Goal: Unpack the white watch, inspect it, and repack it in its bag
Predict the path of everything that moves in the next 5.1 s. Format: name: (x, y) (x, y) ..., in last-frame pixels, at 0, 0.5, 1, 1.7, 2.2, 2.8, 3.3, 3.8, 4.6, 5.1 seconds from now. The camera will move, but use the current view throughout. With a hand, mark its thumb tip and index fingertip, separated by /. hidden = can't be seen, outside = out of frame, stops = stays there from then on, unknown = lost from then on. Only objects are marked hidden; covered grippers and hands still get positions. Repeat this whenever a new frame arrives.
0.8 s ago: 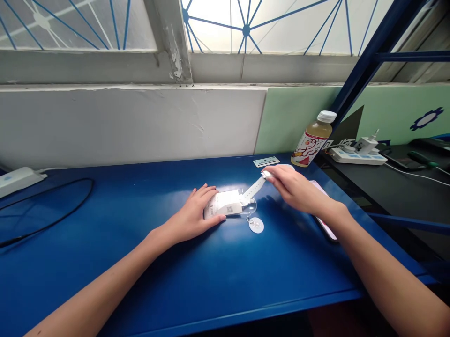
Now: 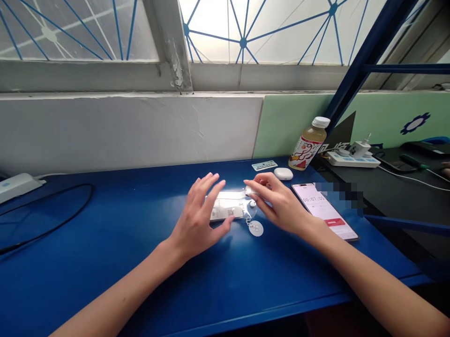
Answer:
white wristwatch: (246, 193) (229, 176) (228, 188) (230, 188) (230, 188) (235, 195) (234, 194) (243, 182) (234, 201) (232, 197)
left hand: (230, 213)/(229, 184) (226, 199)/(232, 205) (238, 203)/(248, 217) (238, 204)/(246, 216) (236, 206)/(244, 216) (243, 210)/(251, 224) (235, 204)/(249, 219) (222, 204)/(241, 197) (246, 220)/(249, 230) (248, 218)/(256, 231)
right hand: (255, 197)/(244, 184) (219, 182)/(228, 176) (225, 170)/(205, 172) (228, 173)/(210, 177) (235, 169)/(212, 176) (229, 171)/(217, 175) (228, 182)/(218, 171) (252, 160)/(241, 165) (234, 185)/(224, 187) (244, 171)/(217, 182)

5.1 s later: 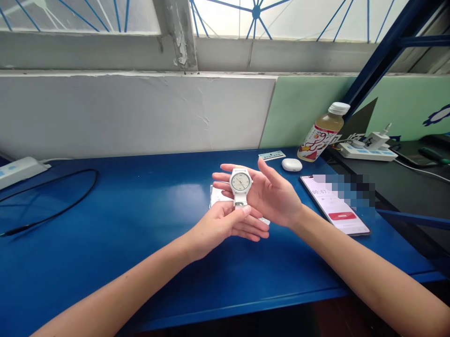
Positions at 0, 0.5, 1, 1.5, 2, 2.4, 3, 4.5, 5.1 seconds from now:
white wristwatch: (240, 184) (245, 182) (244, 180) (242, 187) (258, 183) (263, 188) (250, 190) (246, 194) (238, 196)
clear plastic bag with label and round tag: (221, 197) (221, 197) (221, 197) (221, 197) (235, 197) stops
left hand: (257, 206)/(265, 221) (258, 203)/(267, 223) (251, 195)/(260, 214) (228, 197)/(233, 184) (236, 207)/(232, 181) (237, 207)/(236, 187) (234, 204)/(234, 187) (234, 207)/(234, 191) (233, 208)/(234, 191)
right hand: (255, 156)/(226, 168) (262, 154)/(228, 169) (250, 168)/(231, 164) (252, 188)/(242, 175) (264, 179)/(258, 178) (267, 182)/(262, 184) (264, 190)/(250, 190) (261, 197)/(256, 199) (258, 202)/(243, 201)

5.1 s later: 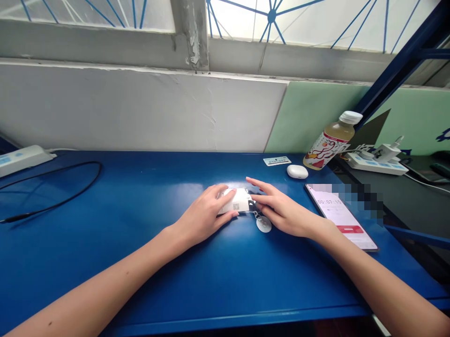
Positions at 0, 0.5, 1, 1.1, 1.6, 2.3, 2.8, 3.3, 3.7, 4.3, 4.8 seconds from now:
white wristwatch: (240, 199) (239, 201) (239, 201) (239, 201) (239, 201) (239, 201) (253, 193) (247, 203) (247, 202) (245, 206) (244, 207)
clear plastic bag with label and round tag: (237, 200) (237, 203) (238, 202) (237, 202) (237, 203) (239, 202) (247, 197) (245, 210) stops
left hand: (235, 212)/(237, 194) (234, 213)/(235, 194) (240, 223)/(239, 193) (240, 222)/(239, 193) (234, 216)/(238, 195) (234, 211)/(240, 193) (238, 201)/(252, 194) (244, 209)/(232, 191) (226, 196)/(229, 194) (225, 204)/(221, 203) (237, 234)/(230, 187)
right hand: (261, 207)/(246, 205) (259, 205)/(248, 199) (257, 203)/(249, 200) (254, 209)/(246, 201) (253, 209)/(245, 206) (263, 196)/(249, 185) (268, 191)/(263, 187) (256, 194)/(253, 194) (256, 193)/(253, 193) (254, 213)/(248, 188) (258, 237)/(250, 188)

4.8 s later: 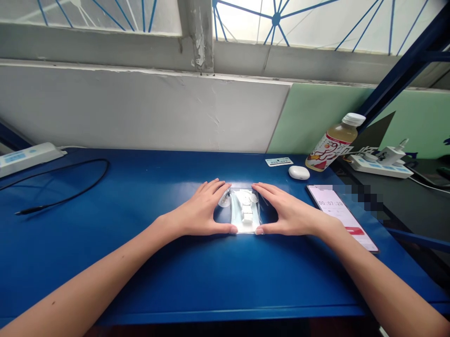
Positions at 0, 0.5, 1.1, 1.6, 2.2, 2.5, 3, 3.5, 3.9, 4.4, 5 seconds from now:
white wristwatch: (245, 205) (245, 205) (243, 203) (237, 196) (238, 201) (239, 202) (240, 200) (240, 190) (251, 193) (249, 198) (246, 200)
clear plastic bag with label and round tag: (245, 211) (245, 211) (242, 208) (233, 199) (234, 202) (234, 203) (237, 201) (238, 190) (241, 194) (241, 200) (239, 202)
left hand: (237, 232)/(232, 186) (237, 233)/(233, 188) (235, 228)/(231, 184) (219, 205)/(223, 182) (225, 219)/(224, 186) (228, 218)/(223, 186) (226, 216)/(223, 185) (227, 199)/(229, 182) (229, 209)/(229, 169) (232, 214)/(227, 185) (232, 215)/(229, 187)
right hand: (259, 235)/(251, 187) (260, 236)/(254, 186) (256, 231)/(251, 183) (257, 204)/(252, 182) (256, 217)/(249, 187) (257, 218)/(250, 188) (257, 223)/(250, 188) (262, 195)/(251, 188) (261, 190)/(257, 183) (259, 194)/(253, 186) (252, 214)/(250, 191)

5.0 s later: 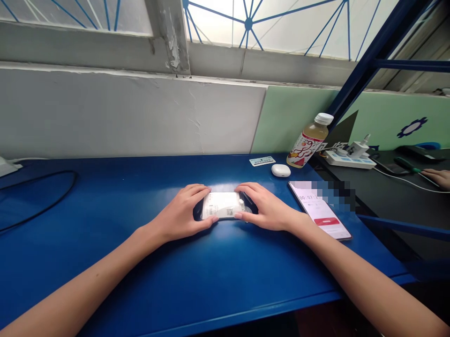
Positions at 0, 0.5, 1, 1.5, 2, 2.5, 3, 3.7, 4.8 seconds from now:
white wristwatch: (231, 203) (231, 204) (230, 205) (230, 205) (229, 203) (229, 203) (238, 199) (236, 200) (244, 186)
clear plastic bag with label and round tag: (224, 206) (224, 207) (224, 207) (224, 208) (221, 204) (219, 205) (221, 203) (220, 204) (221, 193)
left hand: (217, 220)/(214, 191) (218, 219)/(215, 192) (219, 220)/(216, 195) (219, 220)/(217, 196) (213, 214)/(217, 189) (218, 217)/(217, 191) (218, 215)/(216, 190) (218, 217)/(216, 192) (216, 205)/(213, 190)
right hand: (236, 217)/(234, 194) (235, 210)/(231, 194) (242, 202)/(230, 192) (250, 200)/(231, 195) (246, 199)/(235, 199) (238, 210)/(235, 200) (246, 203)/(243, 199) (240, 207)/(241, 198) (254, 183)/(248, 181)

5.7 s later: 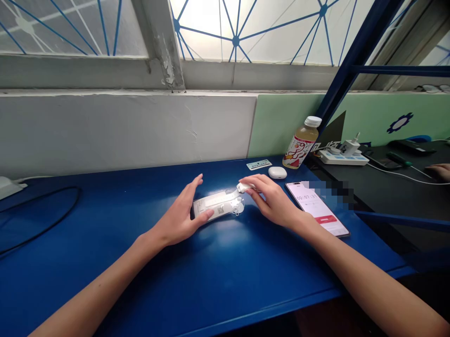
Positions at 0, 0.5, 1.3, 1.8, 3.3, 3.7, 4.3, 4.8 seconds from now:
white wristwatch: (236, 191) (233, 184) (214, 187) (215, 188) (217, 191) (218, 171) (209, 188) (213, 185)
clear plastic bag with label and round tag: (217, 205) (199, 205) stops
left hand: (211, 210)/(202, 177) (227, 213)/(229, 194) (222, 196)/(233, 209) (220, 200)/(232, 210) (223, 194)/(242, 215) (224, 199)/(230, 190) (228, 203)/(227, 207) (229, 201)/(234, 209)
right hand: (249, 190)/(239, 185) (213, 190)/(220, 182) (207, 162)/(187, 172) (212, 160)/(187, 176) (206, 172)/(193, 164) (222, 148)/(211, 149) (195, 174)/(203, 181) (203, 161)/(190, 174)

